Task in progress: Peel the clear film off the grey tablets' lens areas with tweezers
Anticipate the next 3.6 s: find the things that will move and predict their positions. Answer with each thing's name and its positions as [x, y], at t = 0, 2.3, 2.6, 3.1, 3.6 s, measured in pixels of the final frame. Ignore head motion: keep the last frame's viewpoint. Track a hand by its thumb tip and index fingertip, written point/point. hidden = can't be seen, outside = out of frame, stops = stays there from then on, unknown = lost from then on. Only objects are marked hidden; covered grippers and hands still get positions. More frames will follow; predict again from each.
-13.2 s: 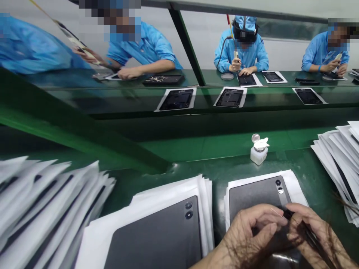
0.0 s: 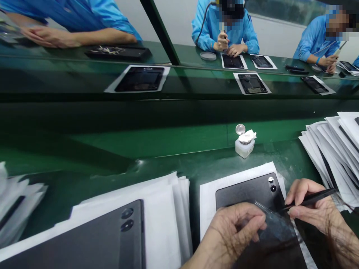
black tweezers: [310, 199] [296, 176] [314, 198] [312, 200] [317, 206]
right hand: [289, 214]/[297, 208] [287, 174]/[294, 179] [297, 211]/[305, 205] [294, 215]/[301, 210] [298, 220]/[308, 217]

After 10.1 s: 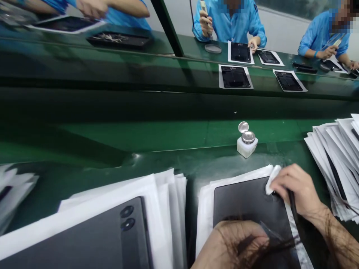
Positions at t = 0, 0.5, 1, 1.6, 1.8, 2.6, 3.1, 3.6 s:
black tweezers: [292, 202] [301, 209] [303, 187] [289, 144] [313, 180] [313, 211] [315, 210] [303, 188]
clear plastic film sheet: [272, 236] [273, 237] [274, 238] [270, 226] [272, 228] stops
small white wipe: [273, 179] [276, 186] [282, 169] [251, 135] stops
left hand: [265, 243]/[266, 259] [266, 251]/[270, 257] [268, 245]/[266, 257] [262, 221]/[253, 233] [266, 223]/[257, 235] [272, 222]/[261, 241] [264, 222]/[257, 241] [266, 224]/[260, 241]
right hand: [276, 187]/[275, 194] [275, 192]/[274, 196] [283, 173]/[281, 179] [281, 132]/[266, 133] [306, 171]/[296, 179] [301, 227]/[306, 219] [304, 229]/[309, 217] [291, 187]/[298, 191]

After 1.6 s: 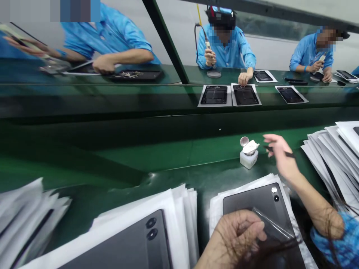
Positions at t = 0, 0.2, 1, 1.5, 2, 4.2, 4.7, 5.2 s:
black tweezers: [283, 152] [306, 182] [311, 211] [312, 210] [301, 191] [303, 220] [308, 216] [308, 218]
clear plastic film sheet: [273, 228] [275, 229] [276, 230] [277, 231] [276, 230] [282, 242] stops
left hand: [265, 223]/[259, 237] [269, 224]/[262, 238] [273, 223]/[266, 243] [268, 224]/[263, 245] [268, 225]/[265, 243] [275, 239]/[275, 241] [279, 240]/[276, 240] [273, 240]/[276, 248]
right hand: [275, 142]/[264, 144] [300, 174]/[293, 183] [301, 227]/[305, 219] [304, 229]/[308, 218] [290, 191]/[297, 195] [313, 228]/[294, 205] [288, 226]/[295, 223] [288, 230]/[297, 227]

